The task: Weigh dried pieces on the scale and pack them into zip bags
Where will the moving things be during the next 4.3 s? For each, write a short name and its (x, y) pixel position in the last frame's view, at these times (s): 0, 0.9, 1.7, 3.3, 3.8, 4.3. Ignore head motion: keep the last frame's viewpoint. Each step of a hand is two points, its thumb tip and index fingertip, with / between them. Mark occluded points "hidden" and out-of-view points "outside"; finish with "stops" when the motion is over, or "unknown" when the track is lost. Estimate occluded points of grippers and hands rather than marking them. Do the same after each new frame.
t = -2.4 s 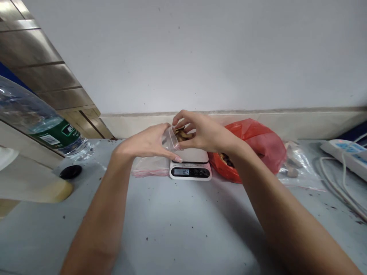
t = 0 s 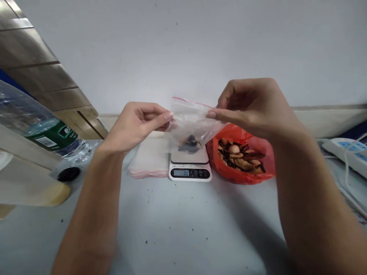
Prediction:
clear zip bag: (191, 127) (193, 136) (186, 131) (195, 138) (297, 107) (363, 129)
small bunch of dark dried pieces: (190, 144) (190, 150) (184, 142) (196, 149) (257, 125) (331, 127)
left hand: (181, 113)/(172, 121) (189, 116)/(188, 122) (172, 105)/(164, 113) (187, 120)/(186, 125) (254, 130)/(265, 125) (239, 160)/(233, 167)
right hand: (199, 117)/(225, 114) (185, 126)/(197, 131) (193, 119)/(209, 121) (201, 126)/(214, 132) (275, 118)/(254, 112) (362, 139)/(341, 114)

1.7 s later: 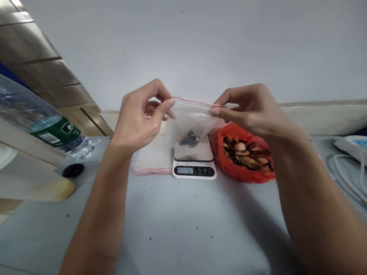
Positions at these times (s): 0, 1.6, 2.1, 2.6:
clear zip bag: (191, 127) (200, 135) (315, 101) outside
small bunch of dark dried pieces: (189, 139) (201, 146) (270, 120) (351, 123)
left hand: (177, 99)/(168, 108) (192, 116)/(191, 121) (266, 126)/(278, 120) (245, 158)/(239, 165)
right hand: (200, 115)/(215, 117) (208, 122)/(222, 128) (288, 113)/(264, 108) outside/(361, 109)

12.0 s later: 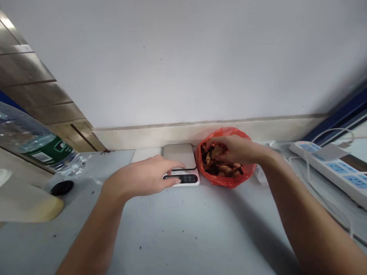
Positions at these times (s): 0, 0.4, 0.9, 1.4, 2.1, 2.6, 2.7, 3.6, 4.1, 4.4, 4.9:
clear zip bag: hidden hidden hidden hidden hidden hidden hidden (168, 147) (159, 155) (153, 159) (154, 161)
small bunch of tan and brown dried pieces: (216, 151) (200, 148) (175, 155) stops
left hand: (176, 179)/(183, 173) (166, 171)/(169, 163) (159, 166)/(161, 162) (160, 167)/(160, 169) (139, 178)/(151, 172) (138, 172)/(147, 170) (138, 166)/(147, 164) (179, 166)/(171, 121) (171, 165)/(162, 142) (167, 169)/(161, 154) (167, 169)/(161, 156)
right hand: (218, 157)/(204, 151) (204, 154)/(192, 147) (183, 157)/(173, 151) (192, 149)/(182, 142) (190, 152)/(184, 148) (191, 142)/(190, 140) (192, 139)/(191, 138) (168, 144)/(172, 144) (171, 161)/(174, 145) (175, 164)/(175, 154) (176, 165)/(178, 148)

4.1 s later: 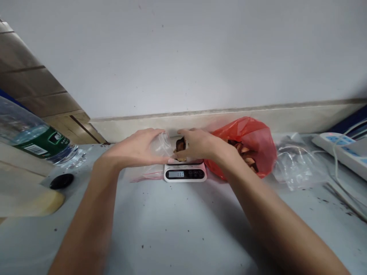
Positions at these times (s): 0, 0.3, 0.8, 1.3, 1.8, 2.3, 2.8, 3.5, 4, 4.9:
clear zip bag: (161, 148) (154, 153) (156, 154) (156, 155) (157, 155) (151, 154) (154, 156) (156, 151) (158, 148) (178, 144)
small bunch of tan and brown dried pieces: (181, 149) (179, 149) (180, 149) (182, 149) (182, 150) (179, 150) (180, 148) (148, 167) (158, 165) (170, 159)
left hand: (175, 160)/(164, 134) (170, 164)/(164, 147) (170, 164)/(163, 150) (170, 165)/(163, 152) (174, 165)/(166, 146) (171, 156)/(163, 141) (173, 161)/(165, 152) (174, 152)/(170, 136) (166, 140)/(168, 113) (171, 126)/(167, 131)
right hand: (175, 155)/(177, 137) (178, 158)/(179, 147) (179, 158)/(181, 141) (195, 159)/(182, 135) (198, 150)/(190, 147) (177, 142)/(175, 131) (184, 152)/(179, 153) (174, 140)/(163, 130) (173, 142)/(167, 135) (180, 135)/(183, 126)

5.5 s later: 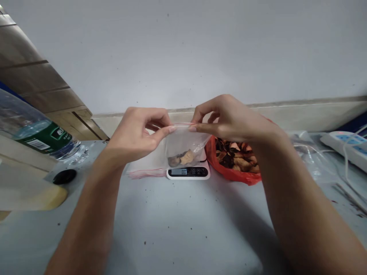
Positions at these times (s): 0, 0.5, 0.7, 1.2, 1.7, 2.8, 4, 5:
clear zip bag: (186, 145) (191, 145) (191, 143) (187, 142) (186, 146) (192, 143) outside (344, 144)
small bunch of tan and brown dried pieces: (181, 158) (187, 159) (186, 156) (177, 156) (179, 158) (185, 158) (328, 71) (323, 130)
left hand: (177, 127)/(169, 136) (175, 130)/(171, 134) (179, 129)/(175, 131) (174, 125)/(172, 133) (178, 126)/(178, 136) (170, 124)/(168, 133) (266, 114)/(271, 124) (220, 146)/(225, 151)
right hand: (187, 129)/(193, 133) (202, 127)/(207, 130) (200, 126)/(207, 130) (202, 128)/(204, 131) (188, 129)/(196, 135) (191, 126)/(191, 131) (350, 96)/(319, 69) (232, 162)/(216, 144)

